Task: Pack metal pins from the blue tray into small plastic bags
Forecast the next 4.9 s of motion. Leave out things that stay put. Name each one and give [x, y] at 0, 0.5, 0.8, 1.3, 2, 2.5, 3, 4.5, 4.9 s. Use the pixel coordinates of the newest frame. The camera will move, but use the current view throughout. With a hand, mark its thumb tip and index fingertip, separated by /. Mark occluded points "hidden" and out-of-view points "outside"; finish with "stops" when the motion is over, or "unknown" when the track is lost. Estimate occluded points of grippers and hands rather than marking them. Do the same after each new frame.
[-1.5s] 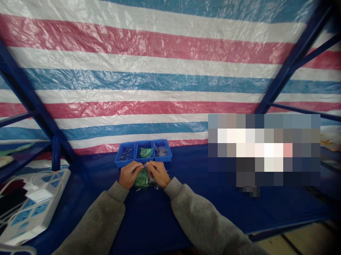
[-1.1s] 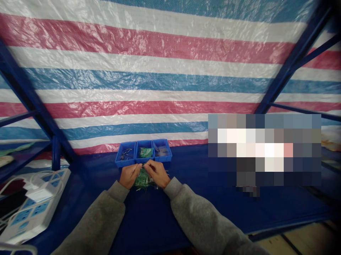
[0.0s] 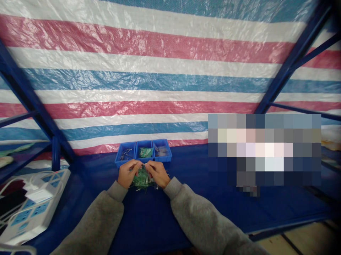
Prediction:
small metal pin: [143, 164] [137, 162] [137, 161] [137, 159] [139, 161] [141, 164] [144, 164] [142, 164] [140, 162]
left hand: [140, 164]/[141, 167] [133, 159]/[132, 163] [133, 159]/[132, 163] [137, 162]/[136, 159] [137, 163]/[139, 159] [139, 165]/[140, 160] [142, 167]/[141, 169] [141, 166]/[141, 161] [137, 164]/[141, 160]
right hand: [146, 164]/[148, 174] [149, 162]/[147, 171] [149, 162]/[147, 171] [152, 159]/[149, 168] [151, 160]/[149, 163] [145, 166]/[144, 169] [148, 163]/[149, 172] [150, 161]/[150, 171] [151, 160]/[150, 168]

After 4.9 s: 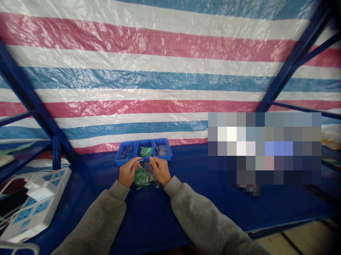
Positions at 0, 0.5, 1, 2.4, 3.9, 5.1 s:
left hand: [138, 163]/[142, 159] [140, 164]/[142, 160] [141, 165]/[139, 175] [142, 165]/[142, 166] [142, 165]/[141, 168] [139, 164]/[140, 162]
right hand: [151, 159]/[150, 167] [145, 165]/[144, 166] [147, 162]/[146, 166] [151, 159]/[151, 170] [148, 161]/[149, 170] [152, 158]/[148, 161]

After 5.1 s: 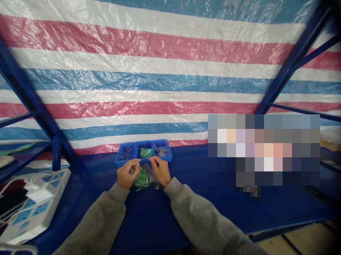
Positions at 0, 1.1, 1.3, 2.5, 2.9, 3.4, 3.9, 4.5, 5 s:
small clear plastic bag: hidden [151, 170] [149, 166] [144, 165] stops
right hand: [152, 159]/[148, 162] [153, 167]/[152, 170] [152, 163]/[150, 164] [147, 164]/[146, 166] [147, 165]/[146, 165] [147, 164]/[146, 166] [147, 165]/[145, 164] [149, 163]/[148, 165] [149, 162]/[148, 164]

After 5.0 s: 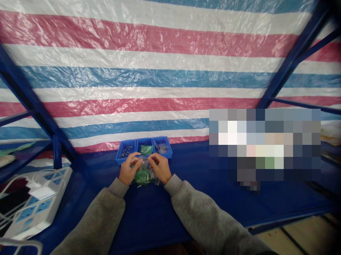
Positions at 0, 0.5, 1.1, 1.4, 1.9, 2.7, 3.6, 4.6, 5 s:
small clear plastic bag: [144, 161] [145, 160] [145, 159] [145, 159] [155, 150] [162, 148] stops
small green plastic bag: hidden hidden hidden hidden hidden [143, 169] [143, 167] [145, 162] [144, 162]
right hand: [150, 159]/[148, 160] [148, 161]/[146, 159] [152, 159]/[147, 152] [149, 160]/[147, 160] [159, 151]/[158, 153] [143, 173]/[146, 169] [147, 170]/[148, 170] [151, 159]/[148, 160] [148, 162]/[148, 164]

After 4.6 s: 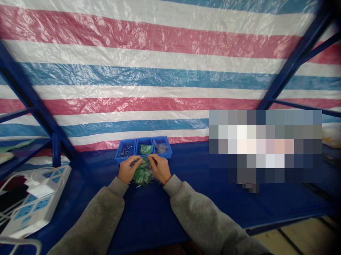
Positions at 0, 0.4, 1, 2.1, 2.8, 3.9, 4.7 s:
left hand: [142, 161]/[142, 161] [143, 163]/[142, 157] [140, 160]/[137, 156] [141, 160]/[139, 157] [139, 161]/[140, 159] [141, 162]/[142, 160] [142, 161]/[139, 153]

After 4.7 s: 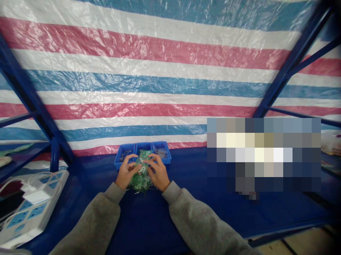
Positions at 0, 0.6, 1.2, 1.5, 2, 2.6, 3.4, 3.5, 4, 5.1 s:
small green plastic bag: [143, 165] [142, 168] [140, 167] [144, 166] [143, 166] [138, 149] [142, 150] [142, 150] [146, 152] [144, 153]
left hand: [141, 166]/[139, 158] [143, 169]/[144, 167] [137, 163]/[137, 162] [142, 167]/[141, 166] [139, 164]/[140, 161] [135, 146]/[135, 147] [137, 164]/[140, 161] [139, 161]/[141, 156] [147, 154]/[147, 146] [138, 164]/[140, 159]
right hand: [151, 168]/[144, 162] [149, 165]/[146, 164] [147, 168]/[143, 165] [149, 164]/[148, 166] [149, 166]/[146, 164] [155, 161]/[154, 155] [156, 167]/[156, 166] [154, 167]/[155, 167] [154, 166]/[154, 167] [151, 162]/[150, 164]

